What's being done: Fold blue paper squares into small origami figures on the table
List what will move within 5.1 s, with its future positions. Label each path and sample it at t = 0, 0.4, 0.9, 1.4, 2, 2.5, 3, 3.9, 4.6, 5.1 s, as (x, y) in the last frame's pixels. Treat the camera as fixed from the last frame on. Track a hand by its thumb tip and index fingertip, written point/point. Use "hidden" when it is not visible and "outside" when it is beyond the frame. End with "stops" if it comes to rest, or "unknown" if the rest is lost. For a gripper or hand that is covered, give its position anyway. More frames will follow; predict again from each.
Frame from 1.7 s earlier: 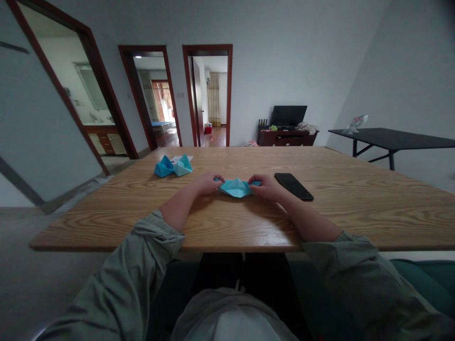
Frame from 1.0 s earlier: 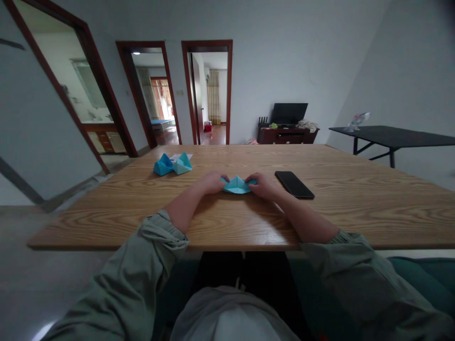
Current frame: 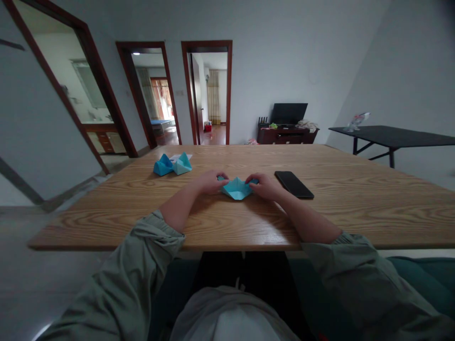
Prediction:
light blue origami boat: (237, 189) (239, 188) (210, 160) (199, 164) stops
darker blue origami paper: (164, 166) (164, 166) (164, 166) (164, 166) (164, 166) (164, 166) (164, 166) (164, 166) (156, 142) (234, 185)
left hand: (225, 183)/(228, 182) (227, 190)/(226, 183) (206, 166)/(205, 165) (196, 167)/(195, 165) (226, 173)/(228, 164) (248, 193)/(252, 186) (248, 193)/(252, 187) (163, 164)/(149, 157) (157, 150)/(153, 148) (224, 188)/(227, 182)
right hand: (251, 185)/(246, 185) (250, 176)/(249, 171) (254, 174)/(255, 164) (253, 178)/(251, 170) (241, 187)/(239, 176) unknown

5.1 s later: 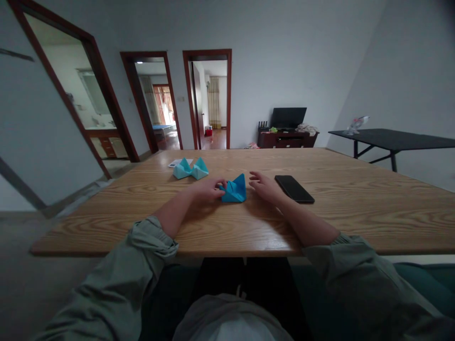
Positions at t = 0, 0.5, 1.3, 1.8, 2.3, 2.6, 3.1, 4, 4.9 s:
darker blue origami paper: (235, 190) (235, 188) (238, 178) (238, 176) (235, 174) (238, 173) (247, 175) (239, 183) (232, 181)
right hand: (250, 181)/(249, 173) (246, 187)/(240, 182) (243, 182)/(242, 183) (243, 180)/(244, 169) (237, 188)/(234, 173) (241, 183)/(240, 171) (246, 179)/(248, 170) (250, 188)/(240, 173) (243, 186)/(242, 190)

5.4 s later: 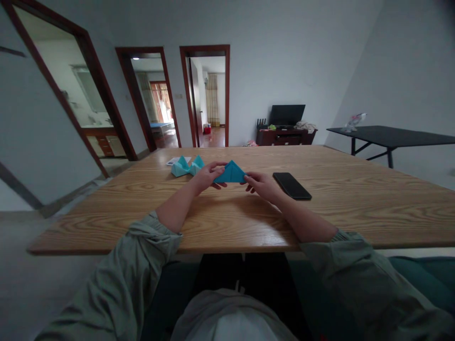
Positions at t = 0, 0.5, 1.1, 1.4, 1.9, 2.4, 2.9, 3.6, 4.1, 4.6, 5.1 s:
darker blue origami paper: (231, 173) (232, 174) (230, 176) (233, 169) (234, 166) (237, 170) (240, 170) (240, 172) (238, 169) (232, 184) (233, 185)
left hand: (225, 168)/(227, 164) (228, 180)/(229, 178) (226, 169)/(225, 170) (228, 173)/(225, 166) (231, 177)/(227, 174) (237, 172)/(230, 171) (243, 177)/(235, 171) (240, 176)/(235, 170) (221, 170)/(221, 167) (218, 191)/(219, 190) (217, 190)/(220, 185)
right hand: (244, 177)/(241, 180) (243, 179)/(242, 173) (243, 181)/(242, 182) (246, 175)/(246, 178) (245, 175)/(244, 181) (235, 181)/(241, 164) (235, 182)/(234, 167) (240, 175)/(240, 165) (252, 170)/(249, 168) (247, 193)/(243, 190) (246, 192)/(247, 183)

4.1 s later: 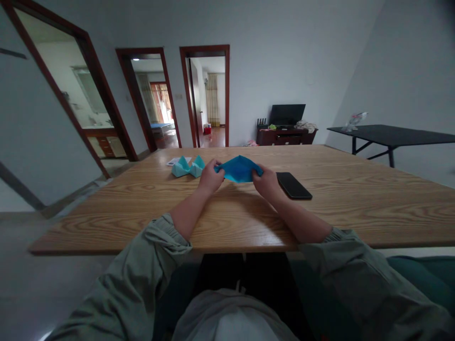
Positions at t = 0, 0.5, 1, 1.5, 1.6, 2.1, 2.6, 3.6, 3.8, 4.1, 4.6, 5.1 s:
darker blue origami paper: (239, 170) (233, 185) (234, 185) (233, 187) (234, 187) (233, 188) (231, 180) (233, 170) (234, 170) (236, 171) (239, 171) (240, 170)
left hand: (223, 171)/(222, 168) (220, 192)/(220, 190) (219, 191)/(221, 186) (222, 191)/(219, 192) (221, 194)/(220, 191) (210, 198)/(216, 194) (210, 172)/(209, 171) (216, 163)/(209, 163) (221, 164)/(213, 164) (219, 162)/(215, 169) (227, 175)/(223, 171) (225, 168)/(221, 166)
right hand: (254, 171)/(250, 169) (248, 193)/(244, 191) (247, 192)/(248, 184) (248, 192)/(251, 193) (249, 192)/(251, 192) (253, 198)/(250, 193) (254, 183)/(253, 176) (249, 173)/(248, 176) (251, 171)/(250, 174) (253, 170)/(251, 173) stops

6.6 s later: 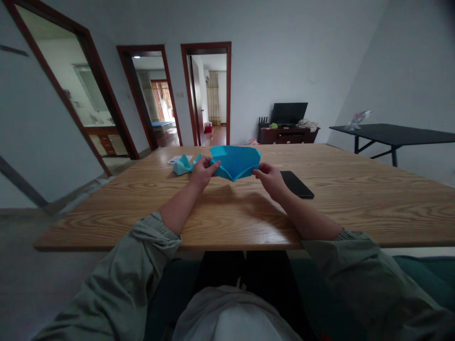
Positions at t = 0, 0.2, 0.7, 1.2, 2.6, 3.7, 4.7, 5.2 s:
darker blue origami paper: (235, 162) (233, 160) (238, 173) (239, 167) (253, 175) (230, 178) (231, 172) (231, 174)
left hand: (220, 162)/(212, 164) (210, 160)/(204, 163) (233, 171)/(225, 170) (234, 182)/(237, 182) (242, 179)/(239, 173) (227, 165)/(225, 166) (224, 159)/(222, 162) (222, 165)/(218, 162)
right hand: (254, 170)/(255, 171) (254, 171)/(259, 172) (245, 179)/(244, 173) (248, 175)/(247, 162) (265, 159)/(265, 156) (239, 196)/(238, 191) (246, 173)/(251, 170) (255, 172)/(254, 166)

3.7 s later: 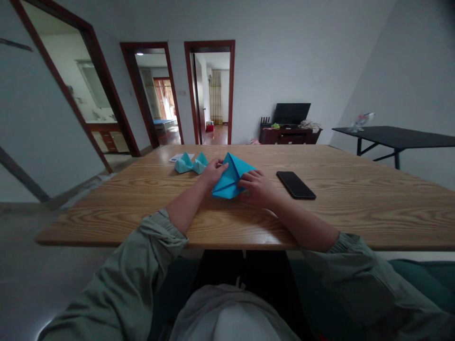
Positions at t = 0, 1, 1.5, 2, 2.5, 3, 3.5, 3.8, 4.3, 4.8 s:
darker blue origami paper: (232, 177) (233, 172) (233, 173) (237, 177) (236, 174) (243, 182) (244, 169) (240, 167) (238, 185) (247, 198)
left hand: (229, 164)/(227, 165) (226, 159)/(224, 161) (224, 164)/(220, 161) (233, 185)/(228, 163) (217, 168)/(218, 164) (232, 194)/(231, 191) (230, 170)/(228, 173) (220, 162)/(218, 165) (208, 182)/(212, 176) (225, 187)/(221, 185)
right hand: (241, 195)/(239, 190) (248, 173)/(253, 170) (257, 172)/(256, 166) (255, 168)/(258, 172) (258, 166)/(260, 171) (261, 167)/(264, 170) unknown

